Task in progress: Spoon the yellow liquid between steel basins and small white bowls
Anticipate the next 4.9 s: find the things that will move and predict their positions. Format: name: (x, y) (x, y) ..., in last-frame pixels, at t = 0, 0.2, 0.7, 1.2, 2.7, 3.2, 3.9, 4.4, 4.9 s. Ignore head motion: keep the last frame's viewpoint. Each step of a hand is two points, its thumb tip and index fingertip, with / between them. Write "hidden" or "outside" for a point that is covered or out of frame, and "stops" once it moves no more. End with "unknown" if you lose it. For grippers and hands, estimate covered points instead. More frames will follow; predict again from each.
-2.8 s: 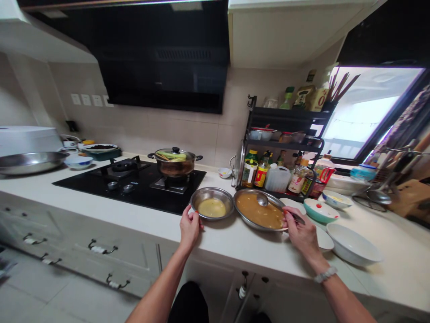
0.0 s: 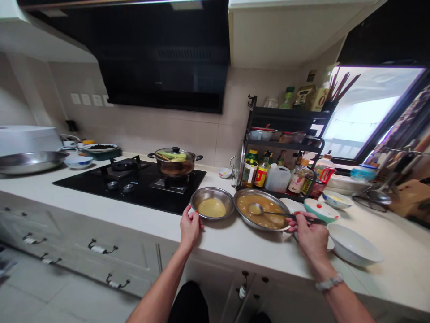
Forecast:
steel ladle with black handle: (282, 214) (282, 213) (267, 204) (246, 202) (259, 205) (260, 205) (280, 217) (279, 211) (256, 201)
right hand: (294, 209)/(296, 212) (293, 208)/(296, 211) (278, 198)/(280, 201) (256, 213)/(252, 207) (271, 200)/(272, 202) (269, 215)/(265, 209) (291, 211)/(292, 213) (291, 206)/(293, 209) (269, 196)/(270, 198)

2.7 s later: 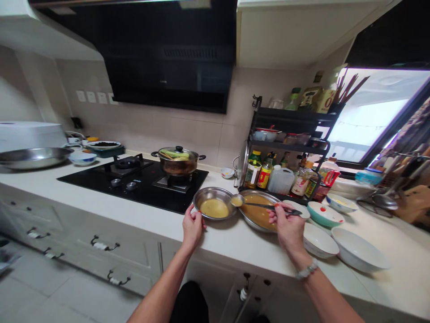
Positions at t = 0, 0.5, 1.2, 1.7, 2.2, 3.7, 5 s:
steel ladle with black handle: (263, 206) (265, 206) (284, 219) (283, 213) (261, 203) (286, 215) (278, 220)
right hand: (276, 202)/(276, 204) (273, 217)/(269, 211) (296, 213)/(296, 216) (296, 208)/(297, 211) (274, 197)/(274, 200) (299, 211)/(302, 213) (289, 216)/(288, 218)

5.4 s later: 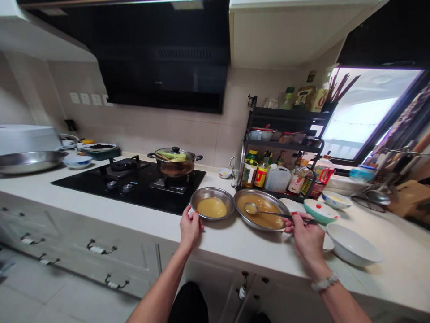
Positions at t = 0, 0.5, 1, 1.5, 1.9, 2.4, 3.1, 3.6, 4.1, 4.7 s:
steel ladle with black handle: (278, 214) (263, 204) (247, 204) (273, 215) (282, 214) (273, 206) (257, 204) (281, 218) (282, 214) (250, 201)
right hand: (290, 210)/(293, 212) (274, 199)/(276, 201) (257, 214)/(253, 209) (283, 216)/(281, 215) (294, 210)/(296, 212) (284, 202)/(286, 203) (267, 214)/(263, 209) (291, 215)/(291, 217) (293, 209)/(296, 211) (259, 201)/(258, 200)

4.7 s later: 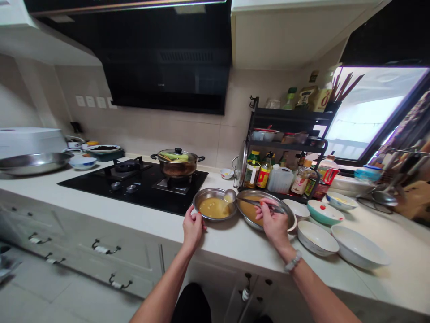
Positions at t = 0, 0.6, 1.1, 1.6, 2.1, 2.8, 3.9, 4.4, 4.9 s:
steel ladle with black handle: (253, 202) (277, 215) (285, 217) (276, 207) (251, 203) (287, 221) (262, 204) (263, 204) (276, 214)
right hand: (262, 202)/(260, 201) (286, 219)/(283, 216) (297, 213)/(299, 215) (287, 203)/(290, 205) (261, 214)/(257, 209) (300, 217)/(300, 219) (274, 198)/(276, 201) (272, 212)/(268, 207) (288, 212)/(287, 213)

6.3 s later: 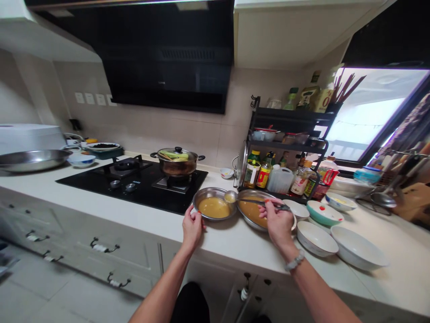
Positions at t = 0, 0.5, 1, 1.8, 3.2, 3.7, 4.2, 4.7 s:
steel ladle with black handle: (255, 202) (270, 208) (282, 218) (269, 205) (286, 219) (278, 208) (246, 205) (279, 218)
right hand: (266, 199)/(267, 200) (279, 214)/(276, 210) (295, 214)/(295, 216) (280, 200)/(281, 203) (298, 214)/(300, 217) (289, 203)/(291, 205) (256, 212)/(252, 208) (290, 221)/(288, 219)

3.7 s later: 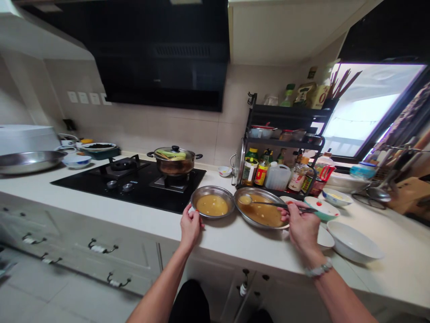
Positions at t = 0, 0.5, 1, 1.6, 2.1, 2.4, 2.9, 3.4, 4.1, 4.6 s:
steel ladle with black handle: (275, 205) (243, 203) (276, 214) (282, 213) (257, 202) (247, 201) (277, 216) (281, 212) (247, 201) (278, 212)
right hand: (286, 199)/(288, 202) (253, 209)/(250, 205) (286, 217)/(284, 215) (294, 209)/(297, 210) (269, 198)/(270, 199) (257, 212)/(254, 206) (287, 217)/(284, 215) (293, 207)/(296, 208) (257, 205)/(254, 202) (287, 217)/(285, 214)

